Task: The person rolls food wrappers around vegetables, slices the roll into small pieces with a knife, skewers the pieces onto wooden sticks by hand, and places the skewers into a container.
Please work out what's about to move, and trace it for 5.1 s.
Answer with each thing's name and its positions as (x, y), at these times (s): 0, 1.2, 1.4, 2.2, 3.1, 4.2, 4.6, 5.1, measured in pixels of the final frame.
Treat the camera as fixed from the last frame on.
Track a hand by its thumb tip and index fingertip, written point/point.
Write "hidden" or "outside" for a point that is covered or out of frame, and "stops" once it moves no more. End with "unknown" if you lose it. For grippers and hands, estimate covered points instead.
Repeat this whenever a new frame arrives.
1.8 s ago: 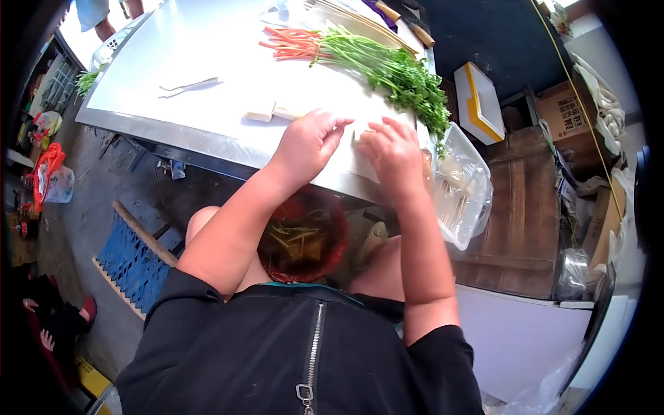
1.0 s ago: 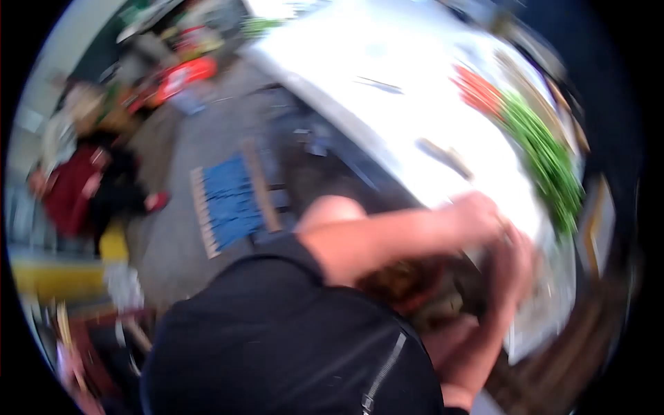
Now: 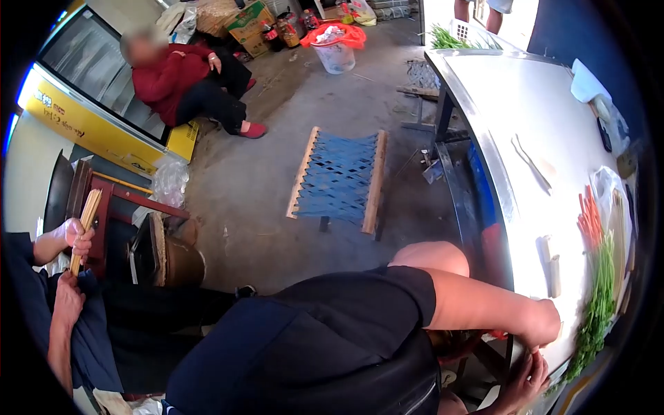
pale wrapper vegetable roll: hidden (540, 363) (538, 369) (534, 372) (540, 366) (553, 353) (560, 341) (531, 386)
left hand: (532, 349)/(530, 340) (524, 355)/(530, 351) (523, 357)/(529, 353) (522, 359)/(526, 354) (531, 352)/(534, 345) (542, 345)/(548, 339) (551, 330)/(558, 327) (529, 360)/(540, 368)
right hand: (531, 358)/(537, 352) (517, 367)/(535, 364) (532, 369)/(549, 357) (519, 363)/(528, 365) (523, 367)/(527, 364) (538, 352)/(544, 349) (546, 349)/(553, 341) (533, 377)/(534, 365)

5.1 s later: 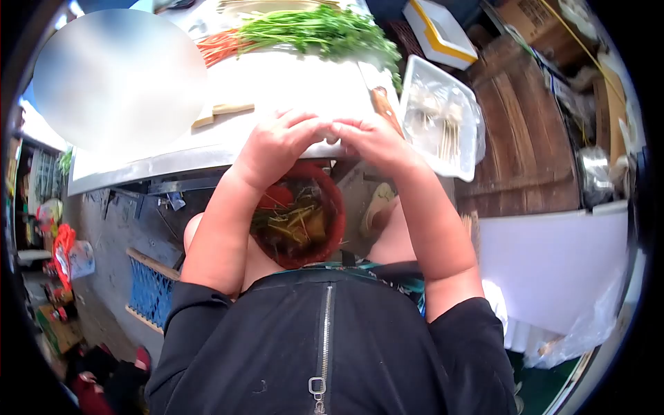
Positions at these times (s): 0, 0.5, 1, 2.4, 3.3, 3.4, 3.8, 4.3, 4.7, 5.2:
pale wrapper vegetable roll: (331, 136) (305, 121) (312, 128) (313, 124) (312, 98) (314, 90) (320, 82) stops
pale wrapper vegetable roll: hidden hidden hidden hidden hidden hidden hidden (275, 65) (276, 105) (282, 128)
thin wooden skewer: hidden hidden hidden (338, 156) (325, 107) (327, 95) (340, 100) stops
left hand: (312, 136)/(322, 120) (306, 128)/(307, 116) (313, 129)/(310, 118) (310, 128)/(306, 122) (307, 109)/(306, 98) (308, 103)/(308, 88) (291, 137)/(302, 124) (238, 102)/(239, 85) (271, 106)/(272, 95) (276, 134)/(275, 125)
right hand: (338, 126)/(328, 124) (453, 259)/(454, 259) (462, 254)/(464, 255) (367, 204)/(360, 184) (336, 119)/(338, 116) (341, 105)/(342, 100) (254, 99)/(250, 86) (277, 68)/(279, 63) (293, 117)/(283, 109) (291, 131)/(283, 107)

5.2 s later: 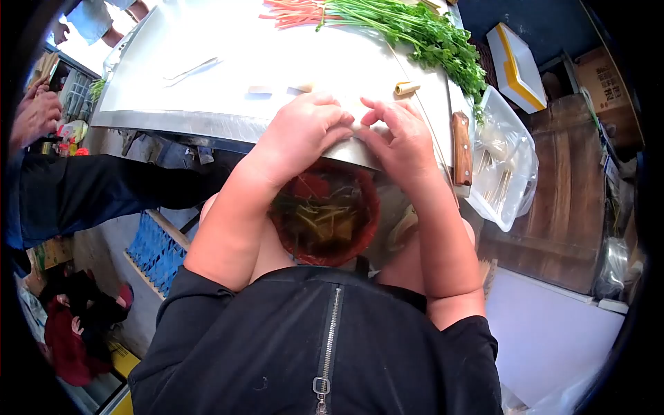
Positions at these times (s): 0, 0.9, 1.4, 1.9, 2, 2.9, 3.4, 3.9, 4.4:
pale wrapper vegetable roll: (407, 89) (407, 89) (407, 89) (407, 89) (407, 89) (407, 89) (407, 89) (407, 89) (394, 136)
pale wrapper vegetable roll: (354, 127) (351, 122) (356, 135) (365, 121) (355, 120) (353, 112) (345, 99) (358, 94) (364, 104)
thin wooden skewer: (423, 116) (423, 116) (423, 116) (423, 116) (423, 116) (423, 116) (423, 116) (423, 116) (409, 155)
left hand: (345, 131)/(347, 120) (352, 131)/(347, 123) (356, 139)/(349, 129) (359, 127)/(353, 117) (357, 126)/(353, 114) (345, 115)/(339, 105) (335, 106)/(334, 85) (357, 96)/(359, 98) (359, 106)/(356, 96)
right hand: (363, 133)/(363, 104) (363, 133)/(370, 127) (369, 142)/(374, 137) (369, 133)/(373, 119) (368, 128)/(370, 116) (359, 123)/(357, 107) (356, 105)/(351, 87) (377, 113)/(379, 86) (427, 180)/(424, 162)

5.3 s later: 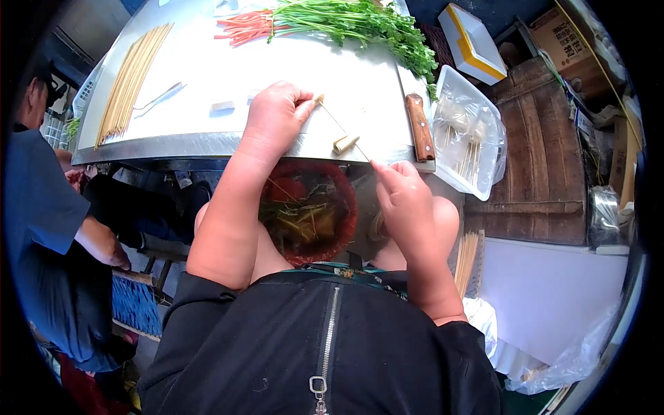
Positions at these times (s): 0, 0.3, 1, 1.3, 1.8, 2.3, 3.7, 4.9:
pale wrapper vegetable roll: (345, 143) (321, 110) (350, 89) (350, 89) (350, 89) (350, 89) (350, 89) hidden
pale wrapper vegetable roll: (319, 100) (316, 102) (344, 83) (344, 83) (344, 83) (344, 83) (344, 83) hidden
pale wrapper vegetable roll: hidden hidden (260, 92) (296, 70) (301, 108) (303, 126) (308, 127) (286, 77)
thin wooden skewer: (356, 146) (337, 120) (373, 115) (373, 115) (373, 115) (373, 115) (373, 115) hidden
left hand: (312, 104)/(309, 97) (310, 102)/(311, 93) (220, 69)/(217, 51) (236, 68)/(233, 51) (294, 104)/(294, 92) (295, 136)/(293, 122) (301, 132)/(297, 122) (276, 90)/(275, 76)
right hand: (378, 179)/(372, 163) (355, 139)/(351, 129) (262, 87)/(267, 80) (297, 68)/(301, 64) (314, 124)/(304, 116) (314, 134)/(313, 124) (313, 131)/(313, 121) (297, 79)/(290, 64)

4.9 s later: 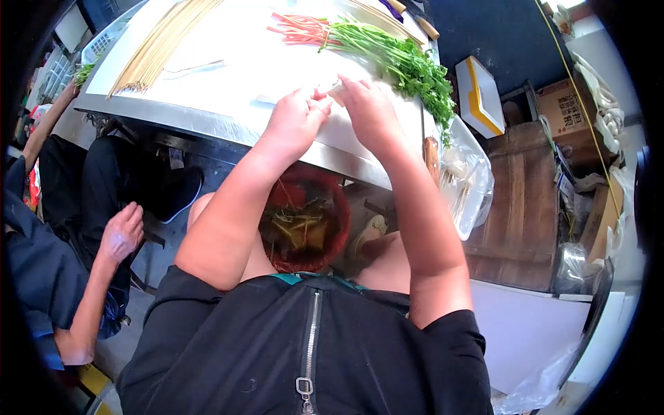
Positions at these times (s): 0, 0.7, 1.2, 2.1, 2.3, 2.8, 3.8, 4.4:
pale wrapper vegetable roll: hidden (375, 133) (365, 176) (347, 133) (386, 119) stops
pale wrapper vegetable roll: hidden (370, 126) (360, 168) (341, 126) (381, 113) stops
pale wrapper vegetable roll: (332, 91) (338, 119) (337, 117) (335, 121) (377, 107) stops
pale wrapper vegetable roll: hidden hidden hidden hidden hidden (279, 90) (332, 133) (338, 134)
thin wooden skewer: hidden (387, 147) (373, 180) (358, 143) (394, 129) (404, 153) stops
left hand: (327, 101)/(326, 87) (337, 122)/(334, 112) (341, 119)/(332, 111) (330, 111)/(331, 106) (291, 69)/(292, 59) (228, 49)/(226, 34) (326, 142)/(327, 132) (329, 141)/(325, 133)
right hand: (346, 98)/(341, 81) (396, 166)/(395, 152) (385, 205)/(383, 188) (377, 162)/(372, 147) (394, 146)/(392, 129) (289, 91)/(294, 84) (341, 146)/(343, 119) (345, 145)/(346, 141)

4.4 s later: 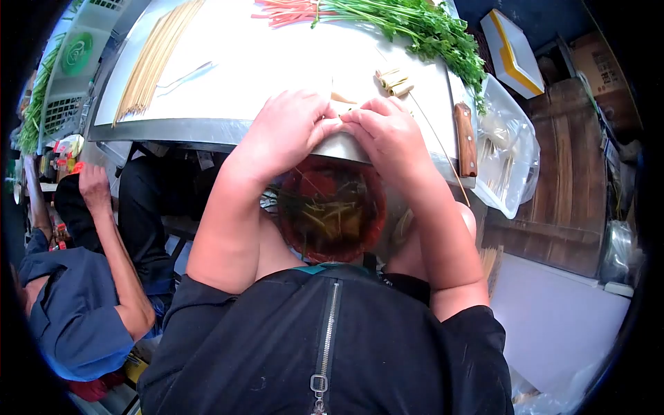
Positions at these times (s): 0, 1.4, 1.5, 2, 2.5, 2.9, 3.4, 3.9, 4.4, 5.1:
pale wrapper vegetable roll: (400, 88) (400, 88) (400, 88) (400, 88) (400, 88) (396, 97) (376, 145) (371, 140) (363, 114) (342, 199)
pale wrapper vegetable roll: (395, 81) (395, 81) (395, 81) (395, 81) (395, 81) (390, 90) (368, 137) (365, 131) (356, 106) (335, 184)
pale wrapper vegetable roll: (389, 75) (389, 75) (389, 75) (389, 75) (389, 75) (384, 82) (360, 129) (357, 124) (347, 96) (330, 170)
pale wrapper vegetable roll: (341, 116) (345, 105) (343, 99) (330, 69) (345, 86) (334, 90) (335, 87) (336, 89) (340, 86) (365, 177)
thin wooden skewer: (431, 127) (431, 127) (431, 127) (424, 122) (417, 116) (412, 112) (389, 152) (385, 148) (379, 122) (376, 260)
left hand: (333, 127)/(327, 117) (338, 111)/(332, 101) (335, 105)/(331, 94) (325, 83)/(317, 65) (345, 93)/(348, 84) (332, 92)/(326, 90) (335, 90)/(322, 84) (331, 94)/(324, 86) (318, 87)/(322, 82) (361, 180)/(375, 164)
right hand: (352, 128)/(352, 123) (355, 114)/(355, 103) (352, 112)/(352, 99) (346, 80)/(343, 67) (367, 103)/(370, 83) (425, 135)/(420, 120) (407, 178)/(400, 163) (402, 172)/(397, 160) (391, 146)/(388, 137) (472, 287)/(473, 288)

